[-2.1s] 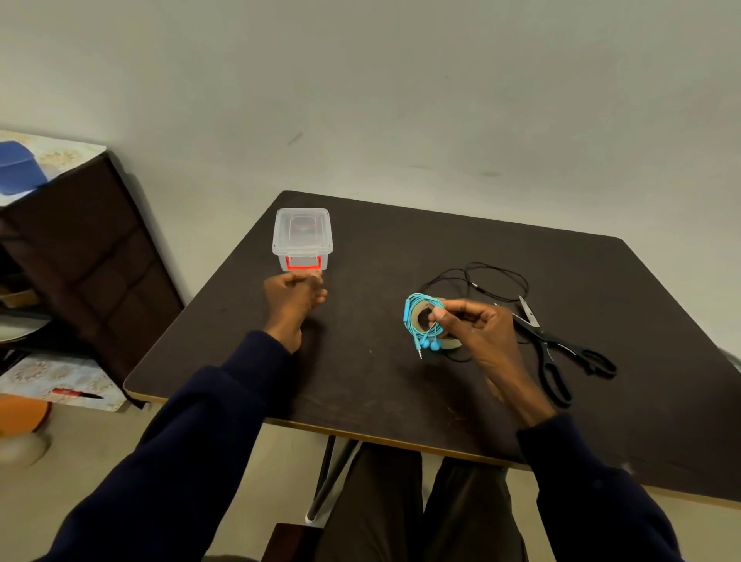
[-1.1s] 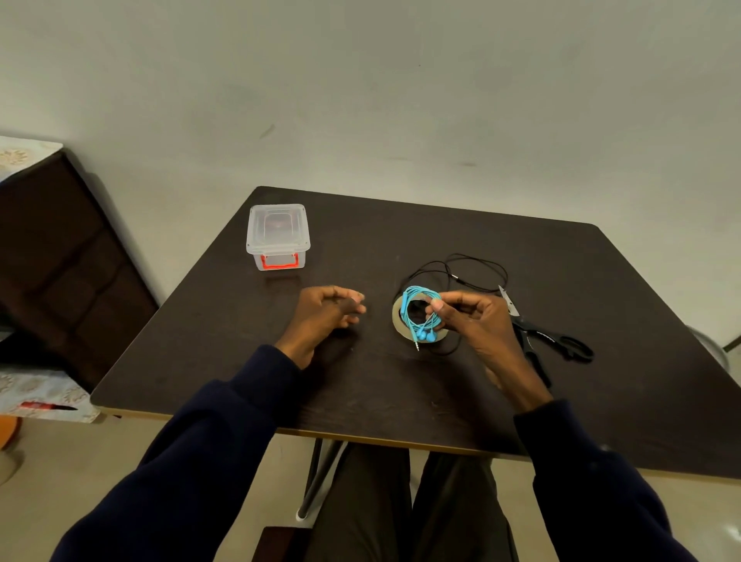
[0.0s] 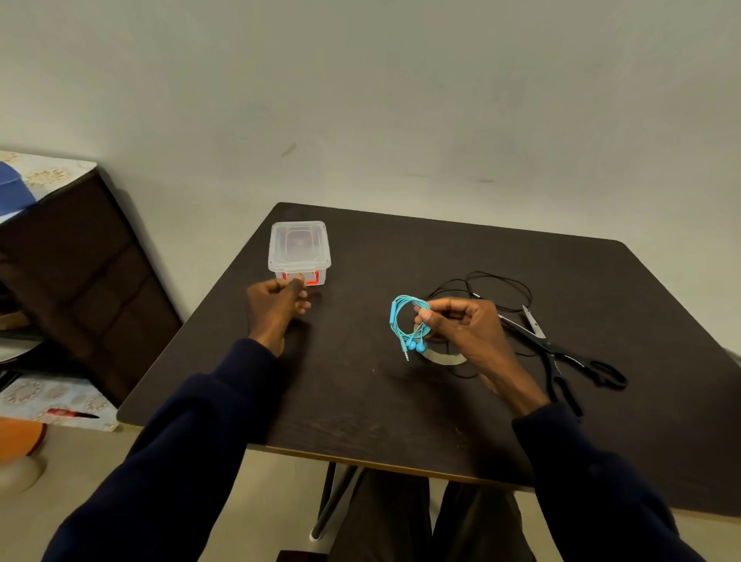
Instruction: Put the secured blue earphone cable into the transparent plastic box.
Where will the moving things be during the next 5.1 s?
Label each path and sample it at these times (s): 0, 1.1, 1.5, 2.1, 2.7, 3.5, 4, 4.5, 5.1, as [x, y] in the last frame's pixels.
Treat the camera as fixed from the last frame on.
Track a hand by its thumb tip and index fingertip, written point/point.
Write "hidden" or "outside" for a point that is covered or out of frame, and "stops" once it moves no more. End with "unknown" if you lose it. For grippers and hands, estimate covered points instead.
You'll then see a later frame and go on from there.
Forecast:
coiled blue earphones: [410, 323] [415, 309] [472, 343] [512, 345] [518, 328] [471, 374] [469, 379] [469, 379] [367, 338]
transparent plastic box with red latches: [301, 263] [351, 321] [426, 379] [458, 387] [455, 377] [455, 377] [455, 377] [408, 373] [356, 335]
transparent plastic lid: [299, 245] [348, 305] [429, 361] [463, 372] [407, 297] [368, 313] [365, 317] [355, 277] [355, 277]
left hand: [301, 276]/[303, 286] [308, 297]/[322, 293] [389, 340]/[406, 329] [442, 409]/[434, 332] [376, 275]/[383, 309] [343, 291]/[330, 313] [337, 305]/[325, 293] [385, 340]/[372, 322] [329, 320]/[334, 298]
right hand: [423, 314]/[420, 307] [428, 300]/[426, 293] [490, 333]/[485, 322] [534, 340]/[526, 333] [537, 320]/[536, 311] [471, 354]/[482, 348] [479, 357]/[485, 342] [445, 357]/[448, 341] [454, 358]/[456, 332]

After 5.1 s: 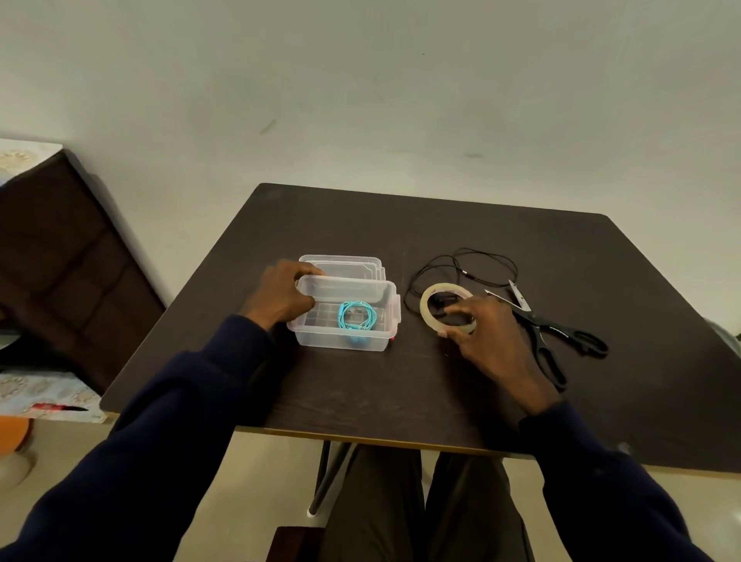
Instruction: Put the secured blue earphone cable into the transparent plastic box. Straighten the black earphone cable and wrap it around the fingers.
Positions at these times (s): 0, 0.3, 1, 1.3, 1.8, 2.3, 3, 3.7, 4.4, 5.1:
coiled blue earphones: [357, 316] [354, 300] [360, 295] stops
transparent plastic box with red latches: [345, 314] [342, 297] [353, 292] stops
roll of tape: [448, 308] [441, 303] [437, 318] [424, 335] [425, 339] [401, 350] [374, 348] stops
black earphones: [461, 273] [461, 273] [461, 273] [461, 273] [461, 273] [461, 273] [462, 288] [468, 302] [463, 310] [482, 316]
left hand: [317, 299]/[321, 277] [316, 280]/[314, 262] [335, 298]/[329, 281] [402, 342]/[404, 312] [405, 336]/[404, 320] [372, 368]/[385, 349] [346, 368]/[360, 351] [428, 328]/[437, 306] [439, 326]/[440, 307] [470, 265]/[470, 253]
right hand: [443, 333]/[444, 306] [437, 325]/[430, 314] [448, 340]/[439, 319] [449, 350]/[442, 334] [433, 342]/[426, 338] [415, 375]/[407, 356] [460, 312]/[458, 298] [471, 331]/[465, 323] [497, 285]/[483, 290] [496, 242]/[494, 242]

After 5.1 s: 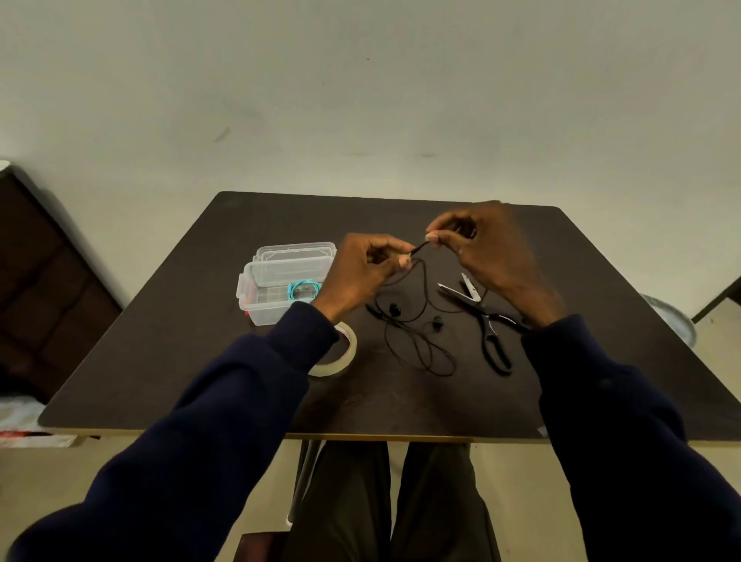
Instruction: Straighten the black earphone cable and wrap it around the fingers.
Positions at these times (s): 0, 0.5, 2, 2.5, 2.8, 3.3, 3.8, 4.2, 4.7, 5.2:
black earphones: [417, 307] [414, 310] [388, 333] [389, 309] [389, 316] [389, 318] [375, 329] [386, 329] [376, 313] [385, 329]
left hand: [408, 259]/[409, 247] [384, 261]/[389, 269] [371, 297]/[378, 290] [328, 294]/[347, 291] [333, 322]/[334, 308] [330, 326]/[317, 326] [316, 339]/[324, 337] [372, 293]/[374, 310] [326, 288]/[342, 291] [351, 282]/[336, 279]
right hand: [430, 235]/[428, 236] [419, 268]/[422, 258] [378, 291]/[379, 286] [454, 261]/[454, 264] [408, 273]/[407, 273] [410, 274]/[411, 274] [374, 327]/[371, 329] [368, 287]/[372, 287] [424, 294]/[423, 297] [398, 286]/[397, 284]

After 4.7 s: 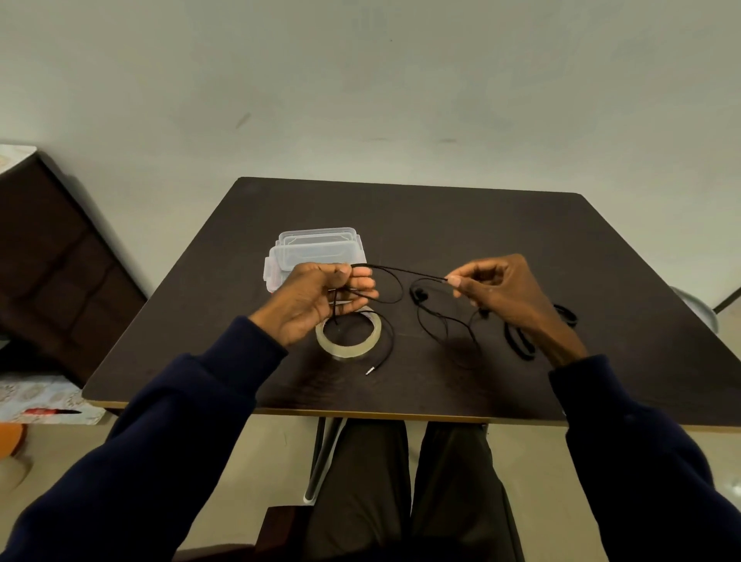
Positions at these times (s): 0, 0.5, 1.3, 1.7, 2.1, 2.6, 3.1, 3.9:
black earphones: [405, 295] [414, 310] [411, 307] [407, 284] [416, 292] [424, 306] [417, 314] [413, 308]
left hand: [354, 271]/[370, 274] [380, 265]/[364, 263] [400, 275]/[407, 252] [351, 223]/[364, 228] [372, 227]/[378, 226] [397, 286]/[407, 272] [411, 321]/[414, 317] [401, 283]/[408, 268]
right hand: [452, 278]/[450, 280] [426, 270]/[425, 267] [411, 260]/[410, 259] [473, 260]/[467, 265] [460, 235]/[451, 248] [444, 223]/[437, 236] [443, 273]/[437, 274] [417, 291]/[411, 285]

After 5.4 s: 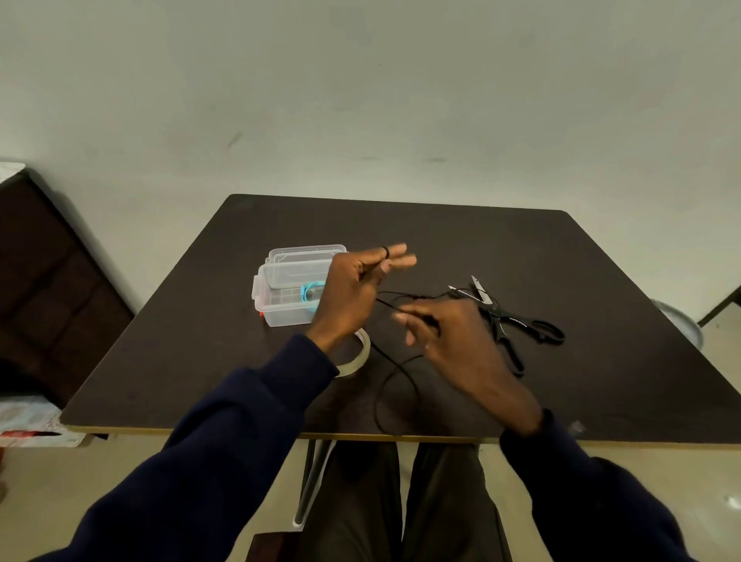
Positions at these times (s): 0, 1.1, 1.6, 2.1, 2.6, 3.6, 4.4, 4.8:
black earphones: [398, 311] [404, 306] [388, 293] [396, 287] [407, 299] [383, 275] [368, 294] [350, 285]
left hand: [390, 260]/[404, 252] [392, 286]/[419, 307] [391, 253]/[404, 248] [387, 255]/[403, 254] [407, 273]/[424, 306] [383, 248]/[390, 274] [366, 268]/[380, 304] [344, 250]/[364, 264]
right hand: [400, 317]/[394, 324] [424, 256]/[417, 251] [388, 312]/[384, 325] [407, 278]/[397, 283] [434, 263]/[426, 266] [409, 252]/[395, 247] [385, 266]/[379, 267] [361, 325]/[346, 322]

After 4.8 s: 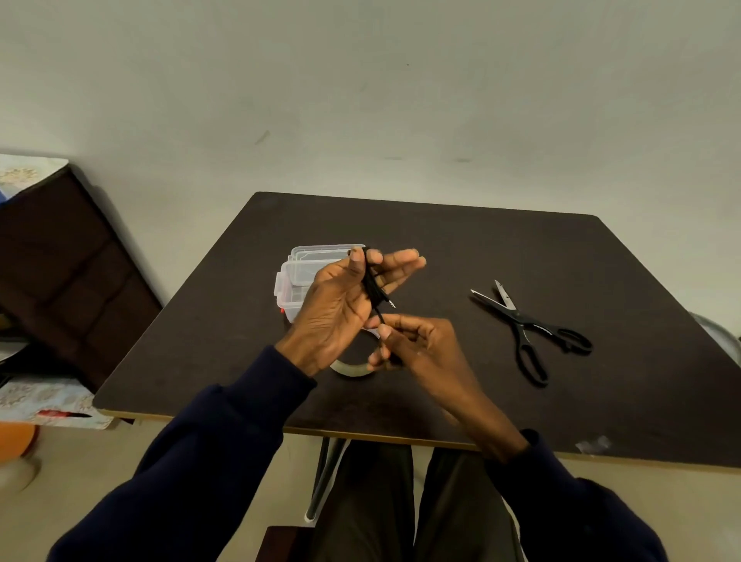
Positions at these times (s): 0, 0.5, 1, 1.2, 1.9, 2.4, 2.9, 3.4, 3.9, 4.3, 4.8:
black earphones: [373, 285] [387, 310] [394, 313] [393, 309] [420, 294] [424, 302] [414, 307] [410, 320] [428, 311] [436, 343] [440, 344]
left hand: [368, 250]/[388, 264] [386, 279]/[411, 288] [383, 289]/[390, 277] [376, 292]/[404, 285] [406, 282]/[433, 268] [422, 276]/[448, 289] [417, 284]/[443, 287] [413, 299]/[424, 310] [418, 296]/[432, 305] [428, 332]/[425, 336] [436, 330]/[420, 327]
right hand: [382, 325]/[367, 322] [406, 322]/[399, 306] [407, 312]/[395, 289] [411, 308]/[409, 292] [421, 309]/[420, 291] [427, 307]/[431, 289] [480, 279]/[476, 271] [438, 311]/[424, 300] [449, 303]/[442, 289] [453, 333]/[452, 324] [452, 335]/[453, 325]

